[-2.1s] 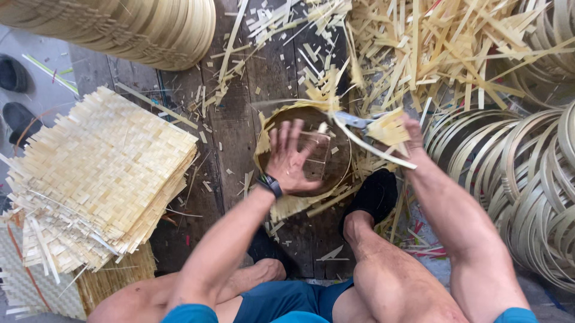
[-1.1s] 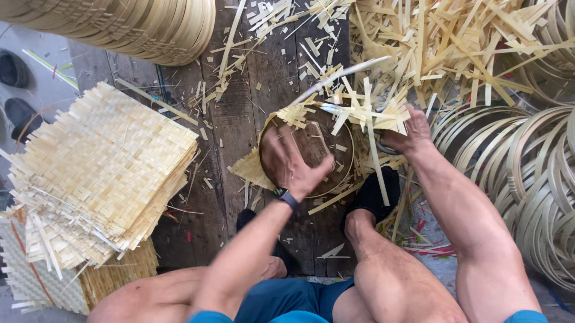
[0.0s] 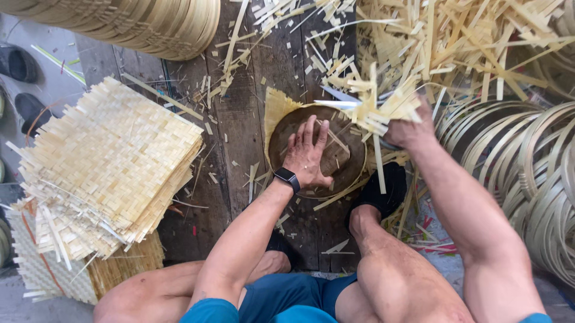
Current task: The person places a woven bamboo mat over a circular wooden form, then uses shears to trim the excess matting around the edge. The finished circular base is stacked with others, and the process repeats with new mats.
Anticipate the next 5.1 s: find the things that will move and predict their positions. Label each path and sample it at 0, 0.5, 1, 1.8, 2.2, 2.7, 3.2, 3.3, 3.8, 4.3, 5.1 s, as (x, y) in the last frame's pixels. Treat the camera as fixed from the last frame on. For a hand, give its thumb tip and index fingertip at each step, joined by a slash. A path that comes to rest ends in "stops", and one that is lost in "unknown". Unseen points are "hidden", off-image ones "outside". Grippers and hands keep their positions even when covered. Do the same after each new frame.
metal shears: (368, 115) (366, 128) (377, 127) (355, 114) (352, 112) (434, 85) (428, 85) stops
round wooden form: (317, 152) (316, 153) (314, 150) (308, 149) (310, 151) (314, 149) (320, 149) (323, 149) (316, 152) (319, 145) (320, 130)
round woven bamboo tray: (316, 150) (315, 151) (314, 148) (308, 149) (310, 151) (314, 149) (319, 149) (322, 149) (315, 152) (319, 146) (320, 129)
left hand: (329, 184)/(321, 122) (344, 151)/(301, 124) (340, 167)/(324, 122) (318, 187)/(336, 143) (326, 184)/(314, 121) (320, 128)/(309, 100) (327, 105)/(324, 101) (327, 104)/(325, 102) (272, 134)/(270, 133) (267, 132)/(270, 136) (300, 169)/(304, 168)
right hand: (389, 121)/(395, 109) (383, 126)/(385, 121) (381, 128)/(386, 119) (367, 109)/(377, 106) (370, 121)/(376, 109) (418, 104)/(422, 100) (357, 139)/(361, 138) (358, 138)/(362, 138) (357, 156)/(359, 153) (364, 151)/(361, 148) (356, 156)/(353, 149)

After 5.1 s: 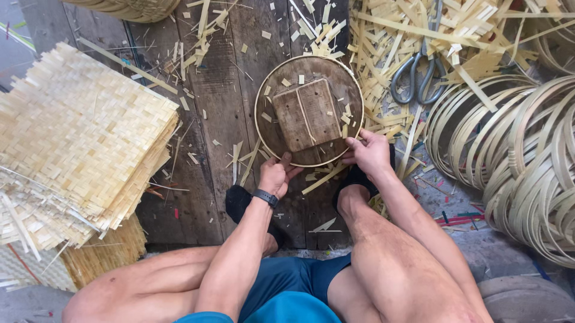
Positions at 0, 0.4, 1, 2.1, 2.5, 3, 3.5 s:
round wooden form: (309, 112) (299, 98) (349, 115) (245, 147) stops
round woven bamboo tray: (309, 112) (295, 98) (335, 86) (258, 100) (295, 100) (321, 67) hidden
left hand: (288, 155)/(292, 153) (266, 143)/(266, 137) (311, 127)/(305, 94) (179, 79)/(199, 76) (242, 63)/(235, 56) (307, 130)/(316, 117) outside
right hand: (347, 140)/(343, 134) (325, 136)/(364, 95) (335, 128)/(343, 99) (359, 131)/(341, 130) (360, 147)/(360, 142) (363, 145)/(363, 141) (364, 145)/(365, 141)

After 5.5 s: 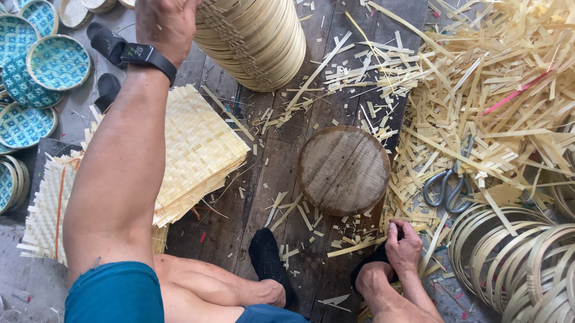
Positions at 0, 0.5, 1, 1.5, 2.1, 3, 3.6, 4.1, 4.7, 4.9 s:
square woven bamboo mat: (190, 148) (190, 148) (190, 148) (166, 143) (249, 126) (345, 163) (364, 169) stops
right hand: (392, 223)/(393, 220) (392, 224)/(393, 221) (391, 224)/(392, 221) (391, 224)/(391, 220) (395, 216)/(394, 214) (385, 181)/(390, 176) outside outside outside outside

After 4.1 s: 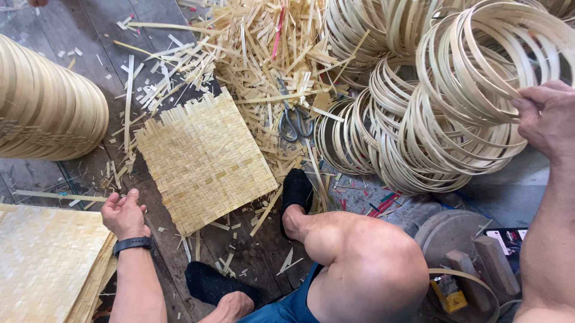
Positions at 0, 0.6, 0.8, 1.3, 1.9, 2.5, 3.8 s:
thin bamboo hoop: hidden hidden (314, 71) (270, 202) (280, 221) (224, 171) (202, 144)
left hand: (136, 191)/(118, 193) (140, 163)/(126, 156) (174, 136)/(186, 112) (188, 160)/(219, 164) (167, 157)/(207, 188) (130, 156)/(146, 171) (155, 164)/(150, 158)
right hand: (520, 105)/(518, 101) (543, 34)/(534, 29) (450, 7)/(427, 12) (215, 182)/(205, 165) (205, 185)/(207, 180) (268, 92)/(267, 109) (247, 123)/(248, 118)

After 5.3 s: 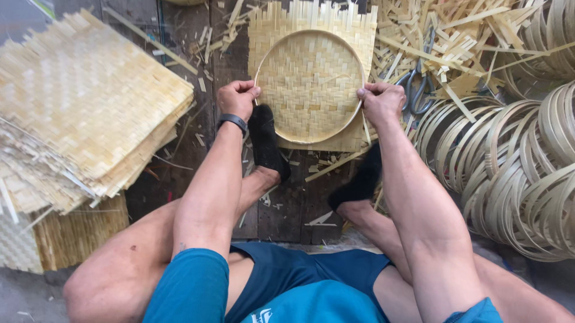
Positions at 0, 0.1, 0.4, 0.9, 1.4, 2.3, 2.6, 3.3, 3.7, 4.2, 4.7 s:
square woven bamboo mat: (312, 79) (312, 79) (312, 79) (320, 66) (309, 67) (309, 86) (309, 93) (304, 103) (309, 96) (309, 96) (296, 94)
thin bamboo hoop: (310, 86) (309, 87) (310, 88) (314, 72) (309, 68) (311, 85) (310, 93) (307, 102) (309, 98) (309, 98) (296, 95)
left hand: (259, 89)/(253, 85) (258, 91)/(253, 87) (257, 91)/(253, 87) (310, 22)/(309, 21) (304, 27)/(307, 28) (307, 35)/(298, 44) (299, 36)/(282, 24) (260, 73)/(262, 83) (248, 83)/(238, 88) (256, 106)/(251, 107) (241, 70)/(246, 74)
right hand: (361, 91)/(366, 86) (361, 92)/(366, 87) (357, 91)/(363, 85) (287, 137)/(290, 96) (317, 39)/(321, 29) (343, 42)/(341, 65) (309, 20)/(302, 22) (265, 54)/(287, 58) (368, 13)/(366, 20) (426, 118)/(433, 125) (345, 84)/(348, 90)

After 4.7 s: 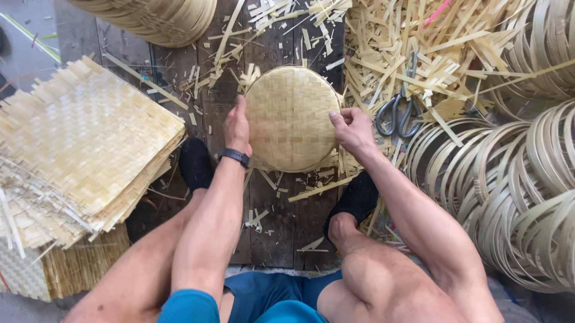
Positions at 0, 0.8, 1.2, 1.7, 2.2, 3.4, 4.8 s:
metal shears: (402, 100) (402, 100) (402, 100) (402, 100) (391, 108) (378, 132) (375, 125)
round wooden form: hidden (300, 113) (308, 105) (310, 117) (308, 121) (305, 119) (304, 127)
square woven bamboo mat: (292, 118) (302, 117) (305, 109) (307, 120) (304, 122) (301, 120) (300, 132)
thin bamboo hoop: (292, 119) (302, 119) (308, 111) (309, 121) (306, 125) (303, 123) (302, 131)
left hand: (237, 100)/(244, 102) (253, 111)/(250, 111) (240, 102)/(231, 98) (288, 109)/(269, 95) (323, 146)/(308, 93) (320, 148)/(312, 93) (327, 143)/(282, 103)
right hand: (334, 110)/(339, 115) (300, 134)/(340, 84) (291, 139)/(321, 80) (312, 130)/(327, 92) (386, 134)/(394, 123) (362, 146)/(370, 150) (371, 135)/(393, 127)

